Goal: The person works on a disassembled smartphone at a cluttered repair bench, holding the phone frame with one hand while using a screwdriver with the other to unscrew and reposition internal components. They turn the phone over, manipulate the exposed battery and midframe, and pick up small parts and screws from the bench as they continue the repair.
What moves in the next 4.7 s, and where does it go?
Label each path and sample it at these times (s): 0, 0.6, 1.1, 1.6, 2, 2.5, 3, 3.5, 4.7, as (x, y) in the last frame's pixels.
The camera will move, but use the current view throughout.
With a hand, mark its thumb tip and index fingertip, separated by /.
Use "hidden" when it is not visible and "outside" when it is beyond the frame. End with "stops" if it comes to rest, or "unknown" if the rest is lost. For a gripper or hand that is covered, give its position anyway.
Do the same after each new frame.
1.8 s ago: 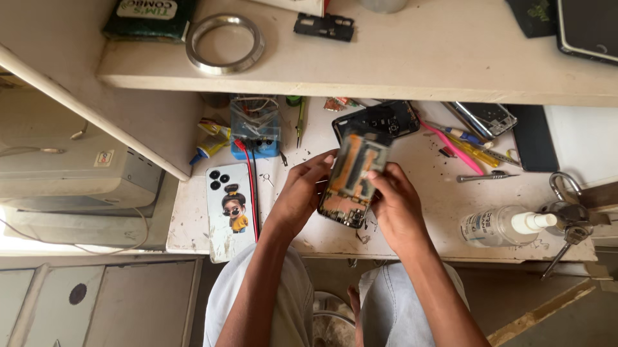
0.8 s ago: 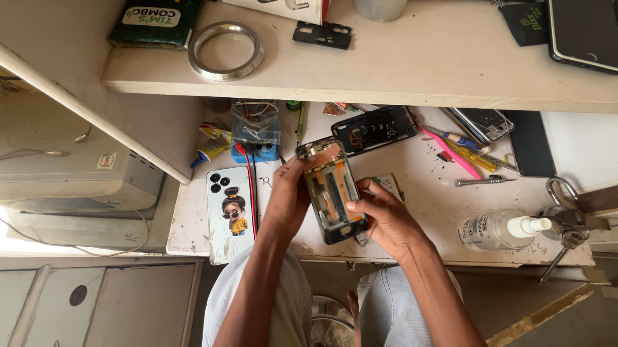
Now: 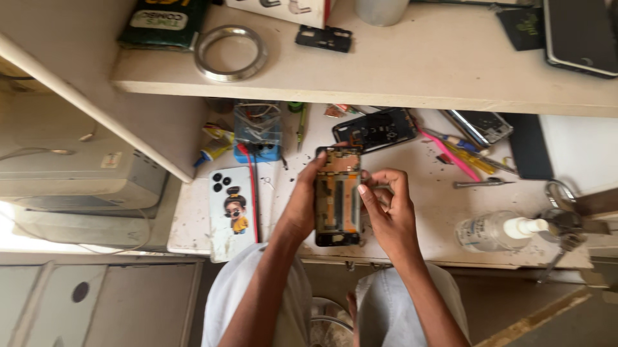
left hand: (321, 154)/(344, 147) (333, 160)/(353, 158) (333, 160)/(354, 155) (333, 158)/(353, 162) (328, 157)/(351, 150) (331, 162)/(352, 154) (331, 159)/(354, 153) (328, 157)/(356, 152) (329, 154)/(367, 166)
right hand: (363, 191)/(372, 183) (357, 188)/(359, 181) (358, 186)/(362, 181) (361, 187)/(365, 182) (360, 185)/(362, 178) (358, 186)/(362, 182) (360, 194)/(365, 191) (358, 190)/(361, 179) (343, 191)/(347, 184)

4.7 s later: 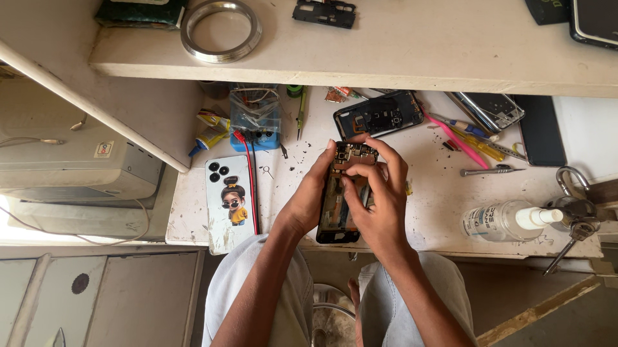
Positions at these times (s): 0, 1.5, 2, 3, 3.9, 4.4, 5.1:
disassembled phone frame: (344, 193) (345, 195) (343, 197) (344, 202) (345, 196) (339, 201) (334, 206)
left hand: (331, 141)/(370, 153) (333, 147)/(361, 137) (337, 149)/(365, 143) (344, 152)/(371, 160) (327, 143)/(360, 141) (327, 146)/(356, 155) (331, 147)/(355, 174)
right hand: (345, 180)/(350, 173) (349, 182)/(346, 174) (349, 181)/(350, 174) (349, 190)/(353, 184) (363, 178)/(366, 157) (355, 183)/(360, 164) (350, 182)/(353, 174)

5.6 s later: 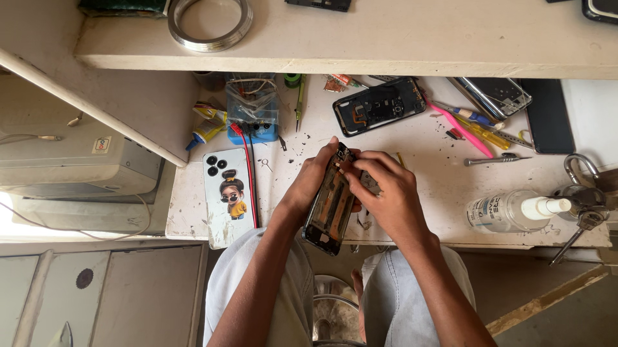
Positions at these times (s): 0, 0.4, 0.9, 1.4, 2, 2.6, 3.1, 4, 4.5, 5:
disassembled phone frame: (333, 199) (331, 201) (331, 200) (331, 202) (330, 199) (330, 200) (329, 200) (333, 195) (340, 195) (345, 193)
silver precision screwdriver: (494, 160) (494, 160) (494, 160) (494, 160) (494, 160) (494, 160) (494, 160) (494, 160) (466, 157) (446, 147)
pink toothbrush: (462, 130) (462, 130) (462, 130) (462, 130) (462, 130) (462, 130) (462, 130) (462, 130) (445, 113) (430, 110)
left hand: (332, 139)/(355, 169) (333, 138)/(359, 169) (332, 141)/(350, 169) (332, 146)/(358, 167) (331, 138)/(357, 165) (331, 139)/(358, 163) (333, 140)/(360, 164) (342, 162)/(351, 162) (344, 169)/(368, 162) (347, 164)/(372, 159)
right hand: (350, 175)/(353, 163) (351, 175)/(354, 164) (348, 175)/(353, 166) (351, 175)/(357, 171) (351, 175)/(351, 159) (350, 178)/(353, 162) (348, 179)/(356, 161) (453, 164)/(480, 146) (459, 168)/(462, 152) (449, 167)/(452, 150)

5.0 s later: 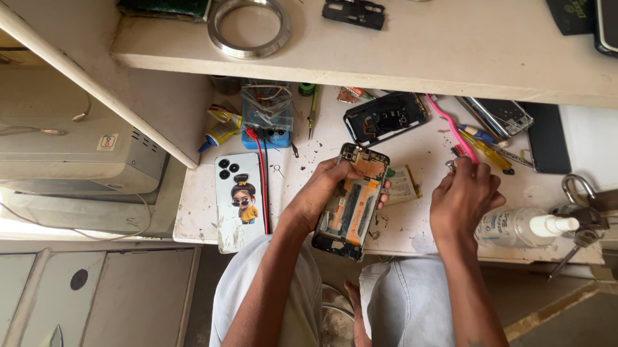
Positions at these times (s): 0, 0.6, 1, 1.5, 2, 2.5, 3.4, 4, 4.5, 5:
silver precision screwdriver: (458, 163) (405, 153) (397, 154) (399, 155) (396, 155) (395, 156) (398, 172) (394, 167) (402, 171) (411, 169)
left hand: (355, 174)/(380, 171) (369, 171)/(382, 173) (373, 160)/(387, 172) (371, 160)/(384, 160) (370, 158)/(384, 160) (366, 161)/(376, 153) (370, 174)/(382, 168) (367, 180)/(374, 179) (365, 184)/(371, 185) (363, 177)/(369, 176)
right hand: (450, 181)/(454, 165) (426, 159)/(441, 137) (419, 163)/(432, 148) (425, 161)/(437, 144) (425, 163)/(436, 148) (410, 172)/(425, 154) (409, 172)/(412, 178) (392, 184)/(387, 157) (401, 179)/(405, 173) (391, 180)/(408, 170)

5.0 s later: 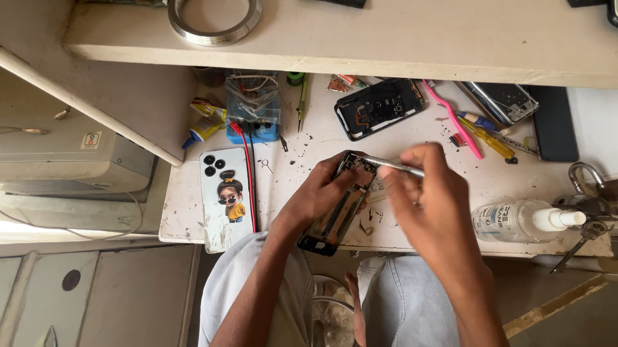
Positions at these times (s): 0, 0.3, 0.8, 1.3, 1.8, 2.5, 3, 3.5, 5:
silver precision screwdriver: (394, 165) (387, 168) (394, 167) (392, 170) (386, 170) (408, 155) (423, 168) (422, 152) (396, 125)
left hand: (358, 170)/(365, 168) (356, 170)/(362, 169) (356, 173)/(364, 171) (357, 175)/(363, 175) (353, 172)/(359, 174) (357, 172)/(368, 167) (358, 171)/(367, 168) (348, 163)/(355, 160) (350, 163)/(356, 162)
right hand: (386, 172)/(404, 161) (390, 170)/(389, 170) (385, 178)/(395, 155) (387, 173)/(391, 152) (384, 178)/(378, 160) (423, 151)/(421, 146) (431, 146)/(433, 139) (426, 150)/(424, 147) (396, 128)/(390, 122)

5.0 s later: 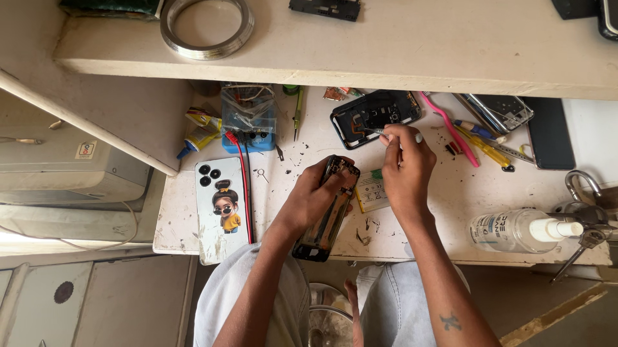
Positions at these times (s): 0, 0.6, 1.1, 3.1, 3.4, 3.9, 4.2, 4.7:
silver precision screwdriver: (393, 133) (409, 135) (407, 142) (416, 163) stops
left hand: (347, 171)/(353, 170) (346, 169)/(352, 170) (345, 169)/(351, 166) (343, 177)/(363, 171) (334, 176)/(353, 173) (332, 170)/(357, 181) (331, 166)/(351, 181) (331, 159)/(358, 183)
right hand: (393, 136)/(387, 130) (418, 135)/(416, 129) (411, 140)/(416, 133) unknown

